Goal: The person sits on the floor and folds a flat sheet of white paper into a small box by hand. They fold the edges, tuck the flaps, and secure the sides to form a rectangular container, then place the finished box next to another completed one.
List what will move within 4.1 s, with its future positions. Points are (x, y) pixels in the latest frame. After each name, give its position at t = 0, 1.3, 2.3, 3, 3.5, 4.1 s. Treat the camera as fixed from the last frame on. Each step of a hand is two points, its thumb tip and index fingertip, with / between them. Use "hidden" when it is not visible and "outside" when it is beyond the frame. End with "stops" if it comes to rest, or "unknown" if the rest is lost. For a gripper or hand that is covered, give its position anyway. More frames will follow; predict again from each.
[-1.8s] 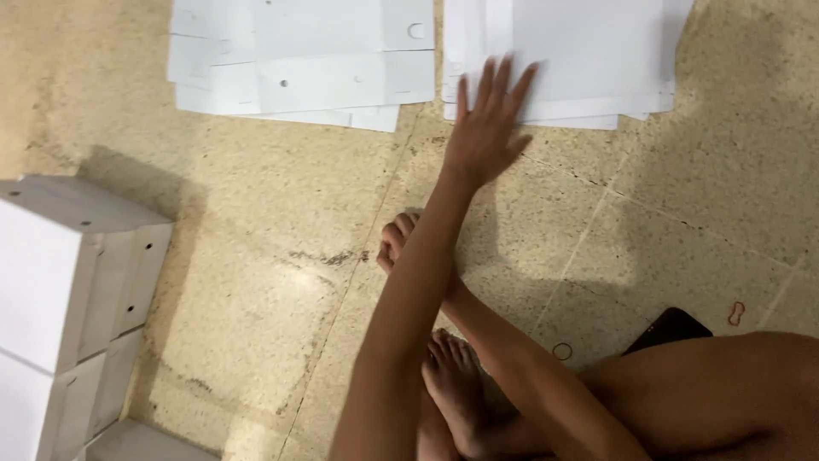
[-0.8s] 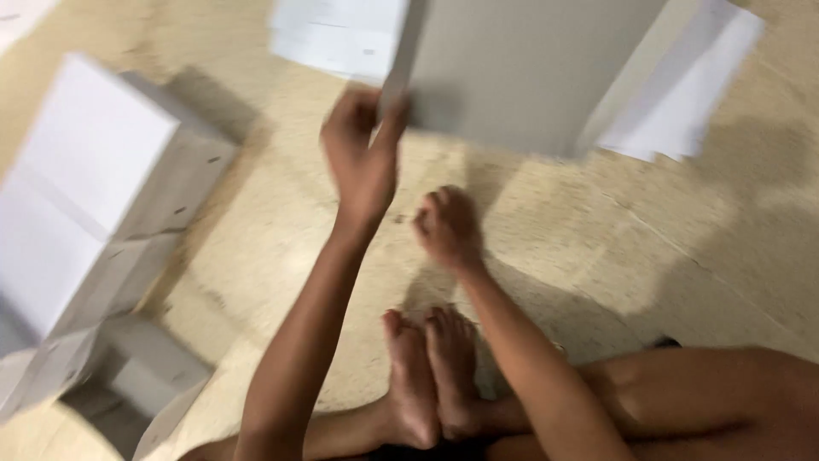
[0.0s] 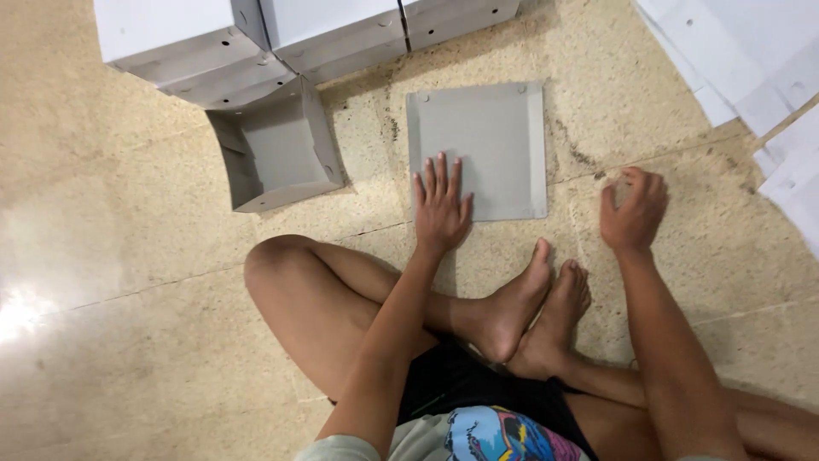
left hand: (470, 194)/(459, 159) (513, 201)/(471, 164) (518, 189)/(477, 154) (517, 190)/(476, 155) (518, 192)/(478, 156) (515, 199)/(478, 158)
right hand: (612, 185)/(627, 171) (509, 163)/(513, 130) (517, 155)/(517, 146) (528, 163)/(530, 164) (535, 93)/(530, 99) (525, 161)/(512, 132)

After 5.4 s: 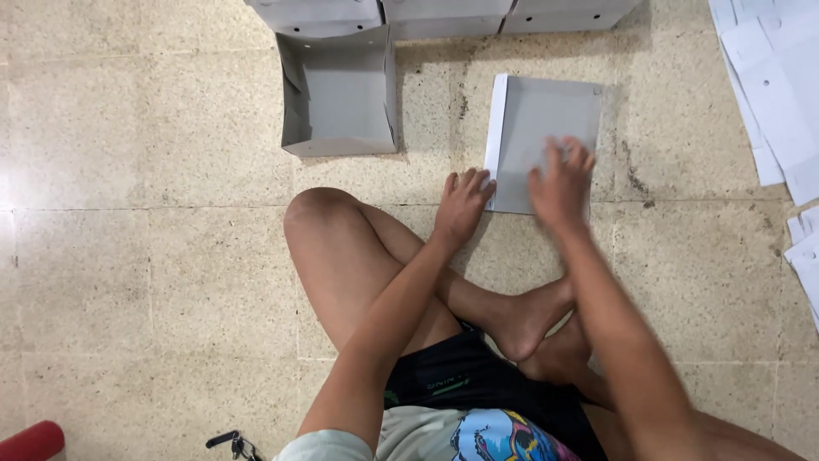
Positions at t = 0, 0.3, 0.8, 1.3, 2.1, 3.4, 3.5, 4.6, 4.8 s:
left hand: (480, 200)/(494, 185) (487, 202)/(488, 188) (488, 196)/(490, 192) (486, 185)/(492, 185) (488, 197)/(494, 159) (471, 200)/(472, 195) (472, 195)/(471, 193) (489, 215)/(488, 206) (486, 208)/(482, 208)
right hand: (534, 173)/(547, 143) (483, 168)/(484, 168) (489, 165)/(489, 164) (493, 112)/(491, 112) (527, 142)/(535, 120) (603, 222)/(601, 209) (601, 224)/(599, 208) (590, 230)/(593, 212) (596, 215)/(594, 205)

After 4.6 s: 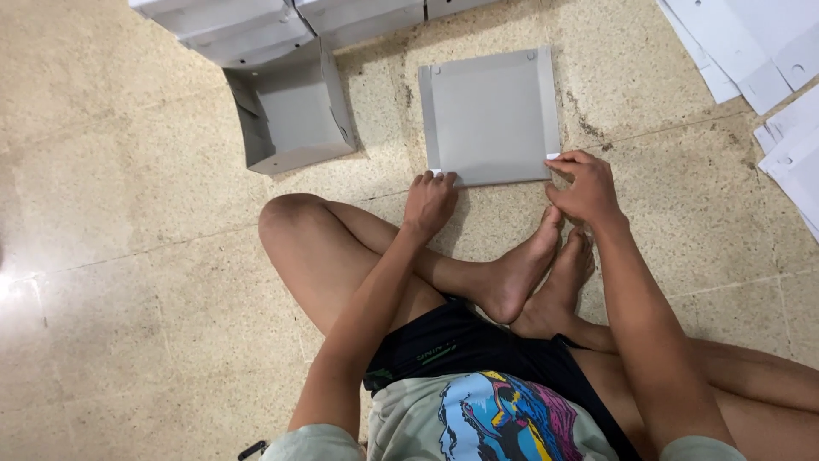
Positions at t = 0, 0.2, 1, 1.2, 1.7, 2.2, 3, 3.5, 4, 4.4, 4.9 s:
white and grey paper sheet (box lid): (490, 118) (490, 115) (466, 119) (467, 117) (465, 112) (461, 107) (463, 109) (466, 108) (465, 103) (454, 92) (436, 107)
left hand: (453, 191)/(450, 183) (450, 185)/(447, 186) (457, 182)/(468, 171) (447, 176)/(461, 151) (466, 174)/(482, 150) (463, 160)/(481, 147) (461, 163)/(476, 145) (461, 159)/(478, 146) (464, 171)/(478, 147) (453, 168)/(458, 134) (466, 171)/(472, 143)
right hand: (547, 184)/(545, 165) (548, 168)/(545, 159) (532, 123)/(533, 111) (539, 114)/(537, 104) (517, 131)/(533, 106) (483, 160)/(485, 159) (528, 118)/(526, 120) (543, 110)/(539, 110) (547, 110)/(540, 95) (527, 127)/(519, 94) (516, 155)/(494, 132)

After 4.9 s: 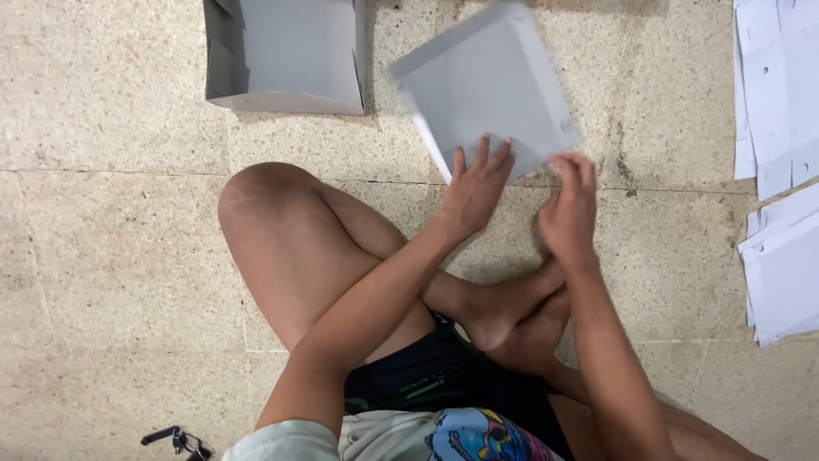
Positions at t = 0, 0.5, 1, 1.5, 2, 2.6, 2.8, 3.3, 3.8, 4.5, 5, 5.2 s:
white and grey paper sheet (box lid): (486, 100) (488, 117) (495, 117) (493, 120) (497, 116) (496, 113) (497, 110) stops
left hand: (493, 186)/(511, 156) (480, 190)/(488, 158) (419, 213)/(438, 175) (424, 179)/(423, 176) (423, 189)/(426, 188) (435, 177)/(436, 177) (444, 177)/(444, 177) (445, 172)/(451, 167) (444, 176)/(444, 176) (497, 184)/(520, 161) stops
right hand: (563, 195)/(548, 160) (539, 205)/(524, 170) (565, 190)/(575, 161) (566, 166)/(565, 168) (563, 183)/(556, 167) (546, 177)/(565, 164) (547, 180)/(559, 167) (550, 170)/(553, 162) (535, 191)/(545, 160) (551, 152)/(561, 125) (519, 168)/(522, 166) (509, 171)/(512, 174)

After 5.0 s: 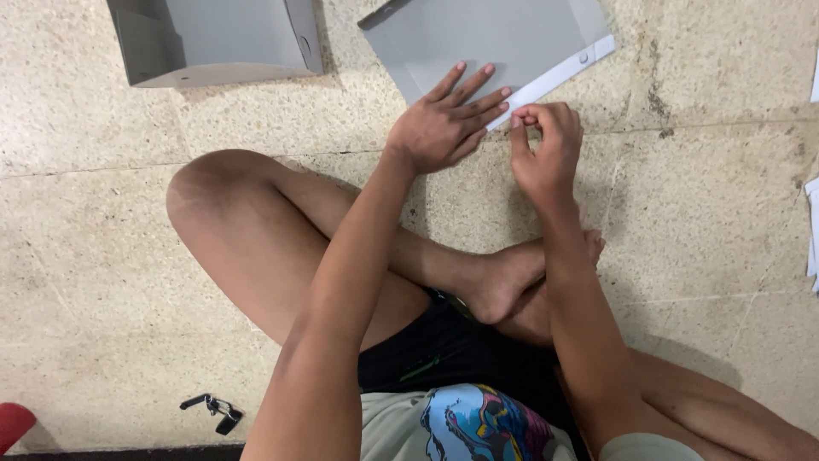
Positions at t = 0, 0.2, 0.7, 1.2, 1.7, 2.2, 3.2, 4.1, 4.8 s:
white and grey paper sheet (box lid): (486, 41) (489, 43) (487, 45) (487, 46) (491, 49) (489, 50) (484, 40) (481, 39) (468, 46)
left hand: (490, 134)/(513, 101) (491, 138)/(513, 105) (488, 139)/(511, 106) (488, 139)/(511, 106) (488, 133)/(514, 106) (485, 129)/(514, 107) (487, 127)/(505, 81) (441, 153)/(443, 141) (399, 146)/(404, 128)
right hand: (514, 119)/(518, 116) (502, 124)/(507, 127) (562, 87)/(561, 88) (607, 63)/(602, 67) (492, 132)/(496, 141) (589, 74)/(583, 70) (520, 85)/(570, 42) (562, 166)/(618, 117) (570, 134)/(580, 107)

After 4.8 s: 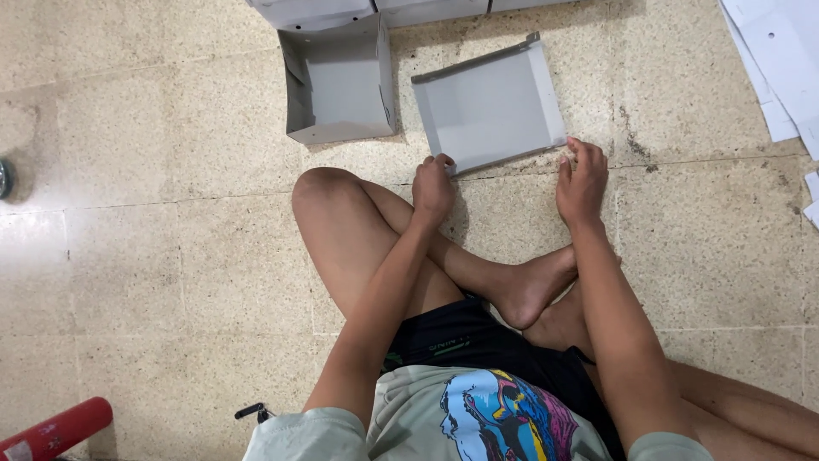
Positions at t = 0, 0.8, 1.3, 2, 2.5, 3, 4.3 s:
white and grey paper sheet (box lid): (489, 108) (499, 109) (495, 131) (485, 120) (482, 121) (487, 120) (490, 116)
left hand: (444, 178)/(448, 166) (446, 167)/(437, 149) (444, 148)/(416, 146) (427, 79)/(436, 83) (434, 84)/(430, 78) (435, 86)/(430, 67) (442, 102)/(422, 85)
right hand: (566, 159)/(569, 139) (568, 155)/(568, 151) (564, 154)/(567, 162) (530, 67)/(529, 64) (524, 72)/(538, 56) (540, 68)/(541, 58) (540, 122)/(564, 100)

